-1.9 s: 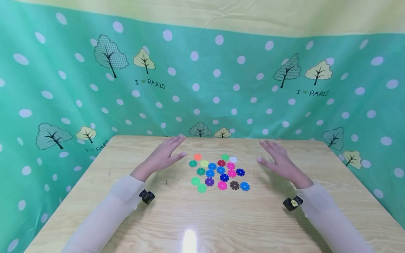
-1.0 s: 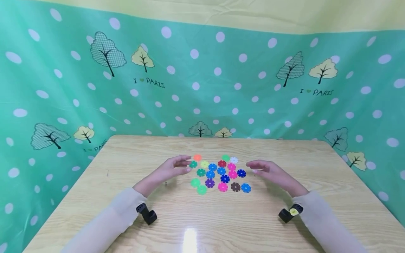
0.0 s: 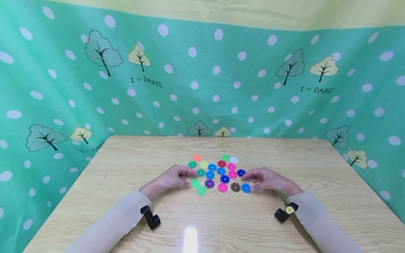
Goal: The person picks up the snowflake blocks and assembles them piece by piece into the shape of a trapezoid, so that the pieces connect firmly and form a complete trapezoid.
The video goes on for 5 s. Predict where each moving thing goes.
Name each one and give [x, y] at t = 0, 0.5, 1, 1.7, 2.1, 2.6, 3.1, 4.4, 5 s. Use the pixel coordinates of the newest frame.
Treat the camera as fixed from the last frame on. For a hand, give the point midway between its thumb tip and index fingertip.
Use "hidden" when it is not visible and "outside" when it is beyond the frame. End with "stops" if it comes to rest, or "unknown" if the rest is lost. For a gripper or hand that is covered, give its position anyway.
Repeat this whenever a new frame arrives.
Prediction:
blue snowflake block: [246, 188] [246, 188] [247, 188] [247, 188] [248, 188] [247, 186] [246, 183] [233, 161] [226, 161]
light green snowflake block: [196, 183] [196, 183] [196, 183] [196, 184] [195, 185] [195, 185] [194, 187] [206, 165] [213, 162]
left hand: [191, 183] [192, 183] [193, 184] [193, 185] [194, 187] [194, 188] [193, 190] [204, 166] [213, 162]
right hand: [244, 185] [245, 188] [245, 188] [245, 189] [246, 189] [245, 187] [245, 182] [233, 163] [227, 163]

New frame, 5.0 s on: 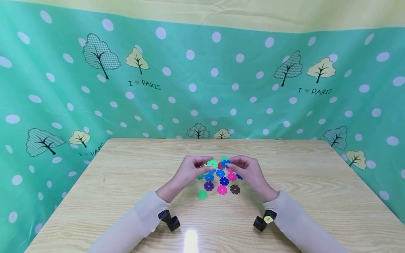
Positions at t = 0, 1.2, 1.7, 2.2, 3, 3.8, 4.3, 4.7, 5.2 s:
blue snowflake block: [225, 163] [224, 170] [224, 171] [223, 171] [223, 172] [221, 172] [221, 172] [221, 172] [225, 169]
light green snowflake block: [212, 164] [214, 170] [215, 171] [215, 171] [214, 172] [214, 171] [214, 173] [215, 175] [217, 170]
left hand: [212, 164] [213, 171] [214, 172] [214, 173] [214, 173] [211, 168] [211, 172] [212, 175] [213, 171]
right hand: [226, 165] [223, 172] [224, 173] [223, 174] [224, 176] [221, 174] [222, 176] [221, 178] [223, 172]

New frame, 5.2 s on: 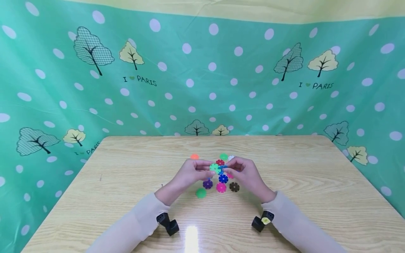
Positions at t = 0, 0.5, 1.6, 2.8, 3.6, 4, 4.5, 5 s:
light green snowflake block: [201, 193] [201, 193] [201, 193] [201, 193] [199, 193] [200, 185] [206, 170] [209, 166]
left hand: [212, 170] [212, 170] [200, 194] [199, 195] [200, 196] [199, 187] [204, 172] [207, 168]

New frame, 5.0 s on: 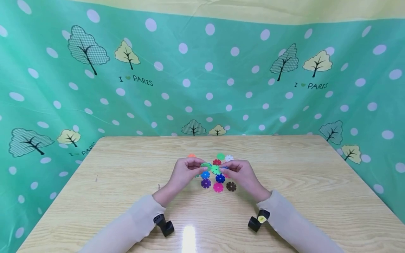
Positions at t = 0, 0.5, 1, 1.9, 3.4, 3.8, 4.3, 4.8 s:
blue snowflake block: [224, 167] [224, 168] [225, 166] [232, 169] [234, 167] stops
light green snowflake block: [215, 169] [216, 170] [217, 169] [222, 173] [225, 171] stops
light green snowflake block: [206, 166] [209, 166] [211, 165] [215, 169] [218, 167] stops
dark green snowflake block: hidden hidden hidden hidden [194, 173] [193, 173] [200, 169] [207, 165]
left hand: [204, 167] [207, 169] [209, 169] [206, 167] [194, 175] [194, 175] [198, 171] [206, 166]

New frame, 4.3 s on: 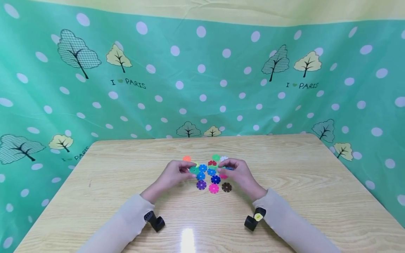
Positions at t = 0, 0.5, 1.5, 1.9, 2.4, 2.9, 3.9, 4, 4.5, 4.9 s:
dark green snowflake block: [194, 171] [202, 166] [204, 168] [206, 169] stops
left hand: [193, 173] [201, 167] [204, 169] [204, 171] [205, 172] [204, 170] [180, 165] [180, 166] stops

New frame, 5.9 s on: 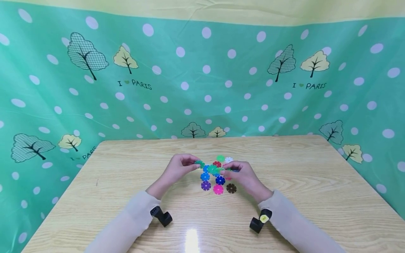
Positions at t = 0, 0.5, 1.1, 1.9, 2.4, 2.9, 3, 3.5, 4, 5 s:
blue snowflake block: [235, 169] [235, 170] [235, 169] [234, 181] [234, 189] [235, 189] [234, 189] [238, 190] [236, 193] [242, 197]
light green snowflake block: [221, 169] [221, 170] [221, 168] [220, 173] [222, 179] [226, 181] [226, 178] [228, 178] [229, 179] [232, 183]
dark green snowflake block: [213, 169] [212, 170] [213, 168] [213, 170] [216, 175] [219, 173] [220, 172] [224, 171] [224, 171] [226, 176]
dark green snowflake block: [200, 163] [203, 165] [206, 165] [208, 166] [211, 170] [213, 167] [214, 166] [220, 162] [221, 161] [222, 170]
orange snowflake block: [192, 159] [192, 159] [192, 159] [192, 159] [192, 159] [192, 159] [192, 159] [193, 160] [192, 160] [202, 166]
left hand: [197, 165] [201, 168] [204, 167] [204, 167] [206, 169] [192, 160] [189, 159] [188, 159] [189, 160] [199, 167]

